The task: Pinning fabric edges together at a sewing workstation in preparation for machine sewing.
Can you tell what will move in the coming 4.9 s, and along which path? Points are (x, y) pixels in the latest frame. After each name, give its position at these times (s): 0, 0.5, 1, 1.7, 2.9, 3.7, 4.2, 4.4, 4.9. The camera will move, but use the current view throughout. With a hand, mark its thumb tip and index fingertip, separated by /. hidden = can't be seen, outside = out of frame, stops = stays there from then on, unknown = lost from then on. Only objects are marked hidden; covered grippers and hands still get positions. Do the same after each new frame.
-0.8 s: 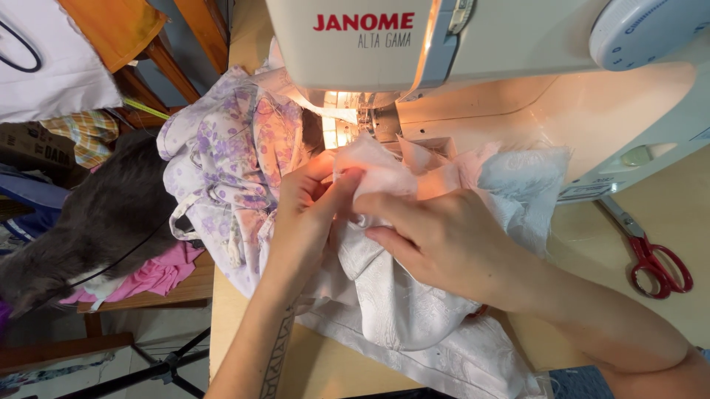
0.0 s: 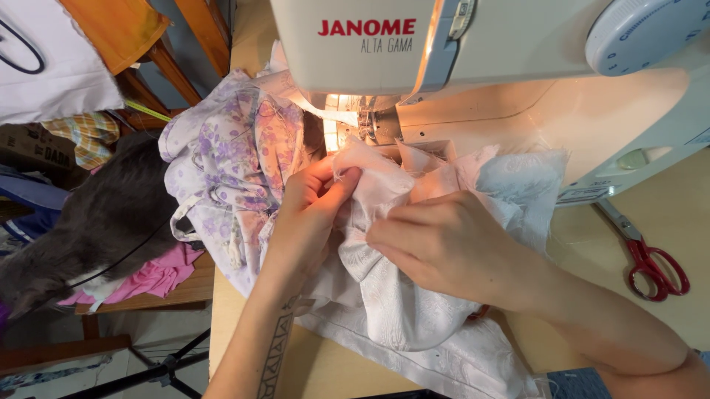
white patterned fabric piece: (394, 266) (394, 256) (423, 247) (418, 276) (421, 259) (413, 267) (415, 273) (419, 273) (419, 277)
left hand: (359, 169)/(375, 174) (317, 155)/(298, 188) (333, 196)/(355, 183) (404, 226)/(351, 245) (371, 206)/(368, 209) (395, 195)/(395, 176) (395, 193)/(405, 185) (404, 198)/(422, 196) (426, 222)/(435, 214)
right hand: (371, 232)/(391, 242) (395, 251)/(384, 248) (416, 207)/(462, 195) (419, 253)/(444, 264) (438, 207)/(456, 219) (429, 222)/(432, 224) (429, 220)/(433, 213) (425, 221)/(435, 216) (418, 226)/(442, 224)

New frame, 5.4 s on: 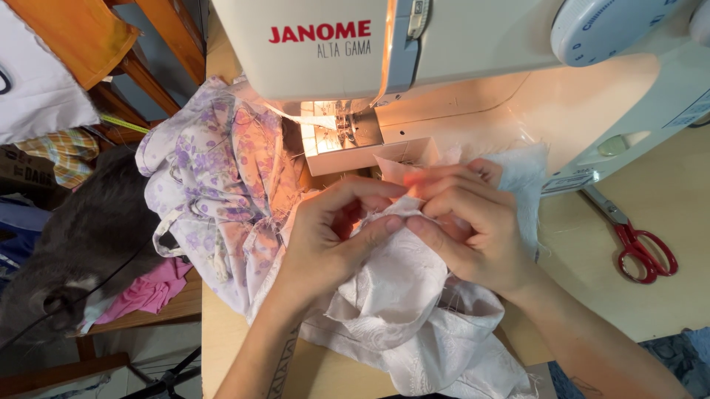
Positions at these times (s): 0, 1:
left hand: (402, 221)/(401, 192) (373, 219)/(407, 228)
right hand: (409, 217)/(430, 228) (415, 213)/(457, 221)

